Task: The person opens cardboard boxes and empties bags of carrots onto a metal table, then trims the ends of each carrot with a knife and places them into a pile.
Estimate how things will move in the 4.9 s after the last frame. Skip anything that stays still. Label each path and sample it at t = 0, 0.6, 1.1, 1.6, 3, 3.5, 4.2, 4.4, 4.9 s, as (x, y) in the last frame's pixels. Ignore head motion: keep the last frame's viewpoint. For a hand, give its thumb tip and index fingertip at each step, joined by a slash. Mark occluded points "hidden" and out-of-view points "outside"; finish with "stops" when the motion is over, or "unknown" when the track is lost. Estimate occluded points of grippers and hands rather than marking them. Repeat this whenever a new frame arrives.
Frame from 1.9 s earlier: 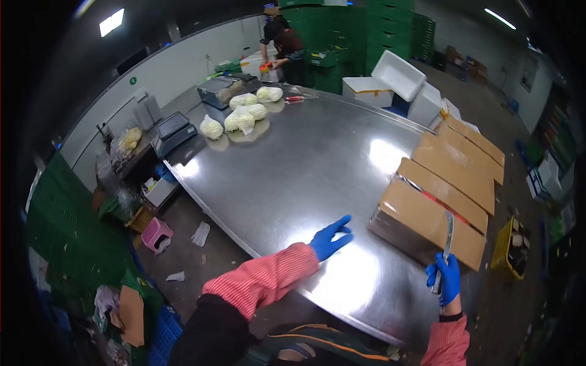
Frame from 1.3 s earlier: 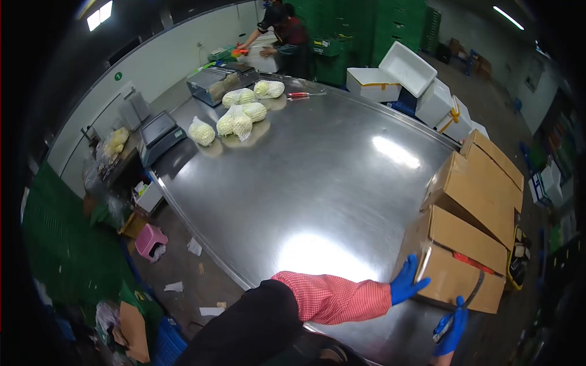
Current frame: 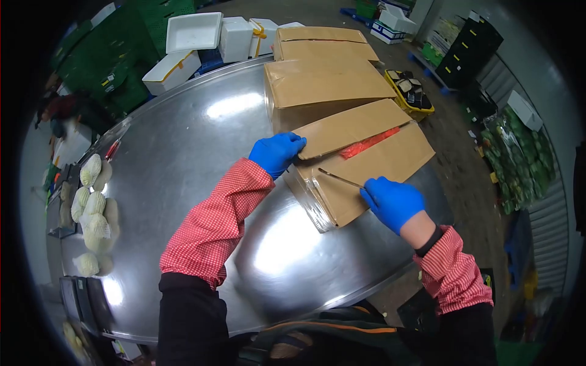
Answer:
curved knife: (353, 183) (393, 137) (427, 118) (447, 126) hidden (467, 135) (444, 74) outside outside
brown cardboard box: (359, 163) (332, 169) (316, 160) (334, 159) (337, 150) (353, 162) (362, 129) (333, 132) (332, 130)
red plastic carrot bag: (368, 144) (368, 144) (368, 144) (368, 144) (368, 144) (372, 162) (297, 185) (205, 229) (191, 227)
bunch of orange carrots: hidden hidden hidden hidden (388, 155) (386, 161) (270, 211) (158, 268) (152, 252)
left hand: (296, 152)/(304, 141) (288, 143)/(295, 128) (263, 107)/(245, 106) (372, 170)/(354, 157) (349, 187)/(306, 156) (322, 187)/(304, 189) (226, 206)/(222, 199) (185, 219)/(175, 208) (170, 225)/(156, 216)
right hand: (367, 193)/(373, 191) (410, 137)/(410, 137) (436, 126)/(435, 135) (452, 128)/(449, 140) (433, 122)/(430, 118) (459, 144)/(457, 143) (441, 89)/(445, 64) (220, 119)/(238, 69) (218, 87)/(245, 53)

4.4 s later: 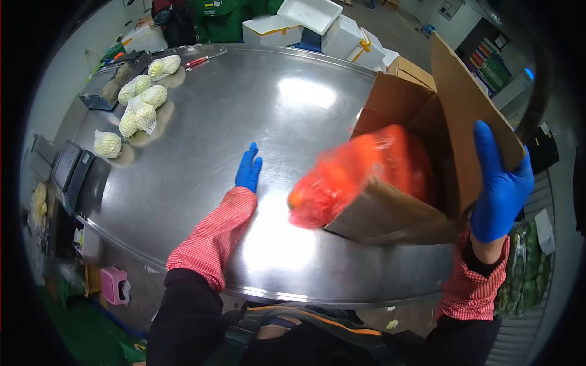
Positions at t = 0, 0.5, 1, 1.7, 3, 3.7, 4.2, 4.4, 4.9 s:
curved knife: (534, 110) (521, 106) hidden hidden (540, 192) hidden hidden hidden hidden
brown cardboard box: (421, 165) (411, 154) (442, 171) (456, 179) (459, 178) (473, 224) (447, 229) (445, 224) (457, 227)
red plastic carrot bag: (357, 176) (316, 169) (329, 173) (344, 185) (359, 191) (326, 178) (311, 188) (331, 192) (346, 195)
bunch of orange carrots: (353, 178) (289, 164) (324, 167) (335, 181) (337, 195) (309, 189) (307, 186) (322, 192) (322, 192)
left hand: (259, 160)/(253, 146) (246, 157)/(233, 142) (316, 182)/(312, 179) (304, 198)/(304, 193) (330, 160)/(312, 155) (212, 157)/(203, 158) (211, 152)/(203, 148) (291, 104)/(288, 90) (328, 124)/(321, 125)
right hand: (475, 134)/(485, 121) (466, 114)/(474, 107) (521, 160)/(523, 154) (534, 186)/(532, 183) (529, 187)/(527, 188) (515, 289)/(510, 286) (471, 301)/(465, 301) (471, 296)/(466, 297) (473, 305)/(470, 303)

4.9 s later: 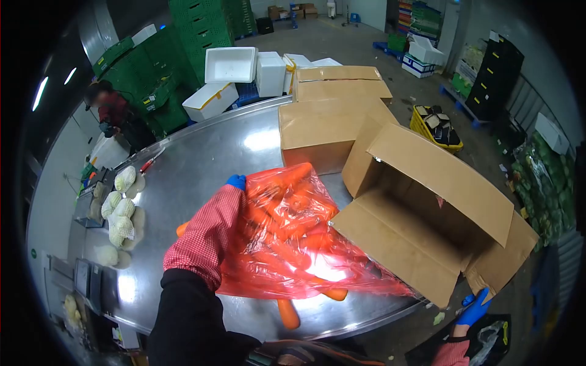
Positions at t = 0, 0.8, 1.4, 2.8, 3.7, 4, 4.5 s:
curved knife: hidden (479, 307) hidden (490, 275) hidden hidden hidden
brown cardboard box: (428, 209) (409, 221) (402, 220) (433, 239) (417, 223) (431, 226) (459, 255)
red plastic carrot bag: (288, 233) (222, 223) (223, 231) (348, 236) (339, 205) (358, 200) (379, 146)
bunch of orange carrots: (279, 233) (241, 275) (262, 276) (268, 253) stops
left hand: (245, 178)/(241, 181) (126, 87)/(127, 88) (92, 150)/(96, 153) (558, 128)/(547, 126) (338, 233)/(318, 189) (329, 135)/(327, 128) (481, 267)/(498, 246)
right hand: (488, 288)/(485, 287) (462, 308)/(462, 305) (471, 288)/(470, 292) (476, 289)/(477, 285) (446, 206)/(451, 193) (463, 204)/(462, 196) (514, 259)/(507, 254)

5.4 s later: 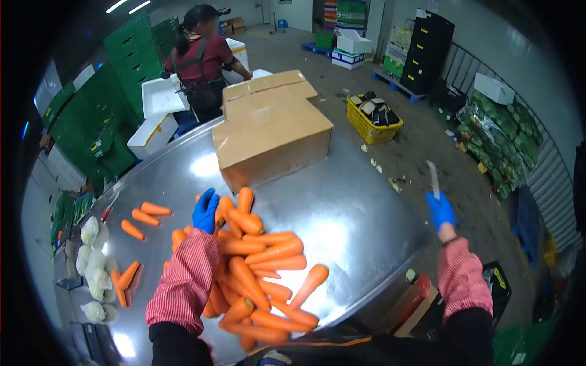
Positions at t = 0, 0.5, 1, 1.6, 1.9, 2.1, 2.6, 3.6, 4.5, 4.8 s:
curved knife: (434, 181) (335, 111) (339, 108) (355, 117) (390, 151) (399, 161) (382, 72) (350, 57) (370, 125) (364, 150)
brown cardboard box: (273, 145) (281, 134) (290, 132) (301, 142) (325, 159) (339, 172) (336, 181) (329, 186) stops
left hand: (216, 197)/(213, 191) (211, 161)/(216, 163) (254, 185)/(246, 184) (236, 151)/(231, 149) (257, 160)/(253, 155) (265, 170)/(261, 163) (265, 216)/(253, 198) (259, 169)/(249, 161) (262, 165)/(264, 165) (258, 167)/(262, 165)
right hand: (428, 197)/(430, 197) (328, 119)/(338, 121) (333, 114)/(340, 119) (350, 125)/(353, 131) (384, 159)/(388, 166) (398, 170)/(403, 176) (385, 83)/(384, 85) (354, 69)/(357, 78) (374, 132)/(373, 126) (376, 163)/(374, 153)

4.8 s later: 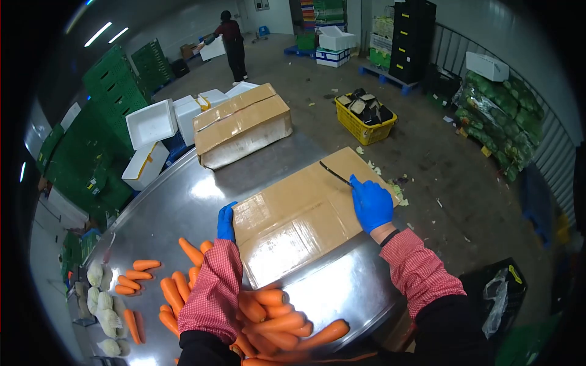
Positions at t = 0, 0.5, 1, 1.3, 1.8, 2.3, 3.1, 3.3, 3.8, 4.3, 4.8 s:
curved knife: (341, 178) (332, 175) (273, 277) (306, 300) (295, 292) (285, 272) (281, 261) (280, 262) (280, 259) (353, 165) (389, 140)
brown cardboard box: (311, 218) (313, 222) (306, 227) (309, 231) (311, 227) (312, 222) (312, 214) (312, 214) (309, 216) (310, 218) (298, 201)
left hand: (229, 208)/(234, 204) (242, 240)/(241, 233) (231, 244)/(231, 231) (258, 268)/(255, 241) (261, 261)/(273, 247) (257, 260)/(261, 247) (248, 257)/(255, 244) (252, 255)/(262, 241) (241, 240)/(241, 228) (232, 226)/(229, 219) (202, 184)/(202, 189)
right hand: (356, 192)/(353, 179) (347, 195)/(347, 185) (297, 296)/(297, 290) (326, 320)/(326, 313) (319, 304)/(313, 294) (314, 267)/(313, 265) (304, 250)/(306, 250) (303, 250)/(305, 248) (305, 246)/(308, 245) (370, 166)/(370, 165) (393, 144)/(393, 144)

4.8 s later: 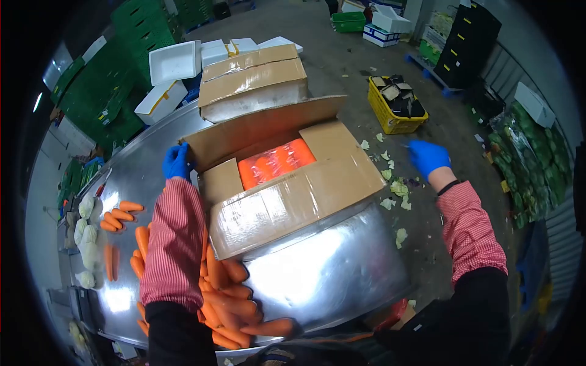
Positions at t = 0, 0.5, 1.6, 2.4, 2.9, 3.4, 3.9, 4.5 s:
curved knife: (407, 146) (393, 178) (326, 208) (419, 210) (464, 211) hidden hidden hidden
brown cardboard box: (284, 183) (294, 184) (287, 193) (291, 187) (351, 224) (320, 234) (129, 252) (100, 219)
red plastic carrot bag: (277, 164) (277, 164) (277, 164) (288, 184) (343, 229) (313, 238) (181, 245) (110, 240)
left hand: (186, 143)/(186, 148) (229, 203)/(218, 179) (259, 241)/(265, 223) (202, 223)/(179, 203) (254, 235)/(239, 212) (237, 253)/(236, 229) (203, 267)/(227, 258) (206, 292)/(235, 294)
right hand: (409, 153)/(409, 153) (403, 176)/(408, 197) (342, 211)/(338, 200) (384, 157)/(388, 150) (442, 227)/(449, 217) (444, 233)/(456, 216) unknown

